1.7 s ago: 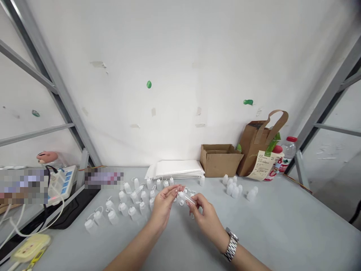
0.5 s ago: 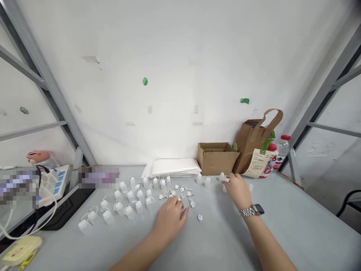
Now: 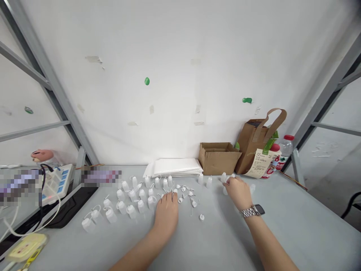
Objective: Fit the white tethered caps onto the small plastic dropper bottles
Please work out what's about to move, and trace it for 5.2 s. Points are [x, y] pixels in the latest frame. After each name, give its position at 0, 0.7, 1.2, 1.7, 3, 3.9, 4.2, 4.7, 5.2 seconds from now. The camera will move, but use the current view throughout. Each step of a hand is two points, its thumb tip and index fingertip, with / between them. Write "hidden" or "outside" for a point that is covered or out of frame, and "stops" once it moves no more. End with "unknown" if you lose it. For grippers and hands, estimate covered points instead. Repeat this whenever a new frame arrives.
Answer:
small translucent dropper bottle: [228, 186] [206, 190] [190, 194] [187, 198] stops
white tethered cap: [175, 192] [177, 191] [179, 190] [183, 193] stops
right hand: [226, 183]/[228, 186] [202, 190]/[210, 194] [188, 195]/[190, 199] [185, 202]/[186, 204] [188, 200]/[187, 200] [189, 201]/[187, 196] [189, 200]/[186, 194] [189, 201]/[186, 196] [187, 199]/[188, 197]

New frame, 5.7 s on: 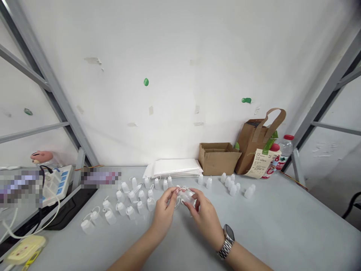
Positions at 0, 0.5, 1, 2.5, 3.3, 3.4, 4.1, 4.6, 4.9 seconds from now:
left hand: [178, 191]/[181, 189] [183, 195]/[183, 187] [182, 193]/[188, 188] [180, 194]/[189, 189] [179, 193]/[189, 192] stops
right hand: [187, 201]/[188, 190] [187, 200]/[188, 199] [189, 200]/[188, 198] [188, 202]/[188, 208] [187, 199]/[190, 210] [187, 198]/[190, 210] [186, 201]/[188, 211] [184, 203]/[185, 205] [185, 204]/[186, 208]

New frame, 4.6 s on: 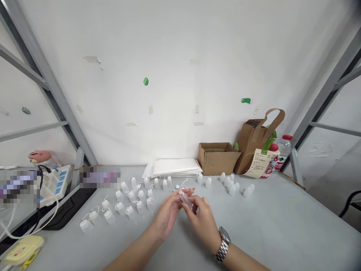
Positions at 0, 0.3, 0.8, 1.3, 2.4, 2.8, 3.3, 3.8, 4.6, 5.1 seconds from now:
small translucent dropper bottle: [186, 200] [185, 200] [185, 197] [184, 197] [186, 197] [186, 197] [185, 199] [185, 197] [196, 185] [192, 188]
white tethered cap: [182, 193] [181, 194] [184, 191] [183, 191] [182, 190] [182, 190] [182, 192] [181, 192] [195, 179] [190, 182]
left hand: [181, 195]/[189, 191] [181, 196]/[190, 191] [180, 195]/[190, 189] [179, 194]/[190, 190] [181, 191]/[188, 186] [179, 192]/[187, 187] [181, 195]/[187, 189] [186, 199]/[189, 188] [172, 200]/[171, 198] [163, 207]/[172, 204]
right hand: [184, 203]/[185, 204] [185, 204]/[185, 207] [183, 200]/[186, 207] [184, 201]/[186, 209] [183, 201]/[185, 199] [184, 203]/[186, 203] [185, 205]/[184, 203] [188, 203]/[185, 200] [195, 186]/[193, 190] [191, 190]/[190, 192]

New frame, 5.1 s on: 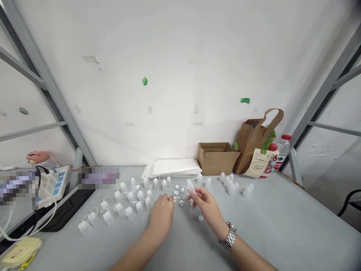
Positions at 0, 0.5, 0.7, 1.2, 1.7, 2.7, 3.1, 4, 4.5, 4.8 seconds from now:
small translucent dropper bottle: [191, 188] [190, 189] [190, 190] [185, 196] [183, 199] [182, 200] [183, 202] [185, 198] stops
white tethered cap: [189, 182] [188, 183] [187, 184] [182, 190] [180, 192] [178, 194] [180, 196] [181, 194] stops
left hand: [163, 207]/[171, 205] [169, 201]/[178, 196] [173, 192]/[178, 186] [177, 189]/[175, 187] [178, 190]/[176, 189] [176, 188]/[178, 188] [179, 190]/[181, 188] [184, 193]/[183, 190] [181, 191]/[181, 188] [180, 191]/[182, 188]
right hand: [190, 190]/[189, 192] [190, 192]/[187, 193] [189, 193]/[187, 194] [184, 200]/[184, 200] [182, 204]/[179, 192] [181, 208]/[180, 200] [181, 209]/[180, 203] [186, 201]/[182, 194] [186, 201]/[183, 194] [184, 199]/[183, 204]

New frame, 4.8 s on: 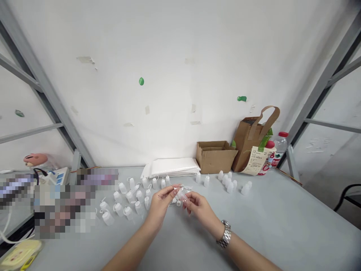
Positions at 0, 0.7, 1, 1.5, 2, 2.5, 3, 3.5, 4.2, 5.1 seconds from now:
left hand: [179, 190]/[180, 187] [177, 188]/[179, 187] [177, 188]/[178, 187] [180, 191]/[180, 185] [177, 190]/[178, 193] [175, 183]/[179, 186] [167, 180]/[169, 177] [169, 185]/[171, 181] [169, 186]/[172, 182] [173, 188]/[175, 184]
right hand: [183, 198]/[182, 203] [185, 194]/[182, 207] [182, 198]/[183, 202] [188, 192]/[184, 206] [184, 197]/[187, 209] [188, 190]/[185, 205] [187, 190]/[185, 203] [184, 195]/[182, 208] [184, 195]/[184, 208] [183, 200]/[185, 213]

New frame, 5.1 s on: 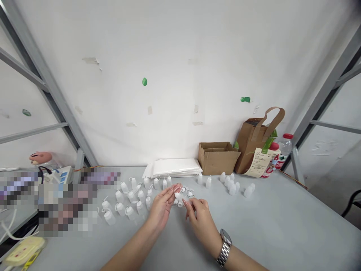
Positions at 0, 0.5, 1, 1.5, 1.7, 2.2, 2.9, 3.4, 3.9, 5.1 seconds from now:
small translucent dropper bottle: [182, 199] [182, 197] [185, 196] [216, 186] stops
small translucent dropper bottle: [232, 190] [232, 190] [232, 190] hidden hidden hidden [229, 194] [220, 195] [198, 197] [186, 196]
white tethered cap: [178, 196] [178, 194] [183, 191] [216, 182] stops
small white nozzle cap: [176, 194] [176, 192] [182, 189] hidden hidden hidden hidden hidden hidden hidden
left hand: [175, 189]/[177, 184] [173, 186]/[177, 182] [174, 185]/[180, 184] [174, 188]/[178, 186] [174, 189]/[178, 187] [175, 198]/[178, 196] [174, 203]/[175, 199] [177, 200]/[183, 201] [180, 201]/[176, 201] [175, 189]/[176, 191]
right hand: [185, 201]/[186, 214] [186, 197]/[186, 210] [187, 199]/[187, 197] [216, 188]/[215, 188] [215, 189]/[214, 186] [237, 179]/[239, 180] [235, 188]/[233, 190] [222, 197]/[219, 197] [200, 201]/[200, 204] [188, 201]/[186, 197]

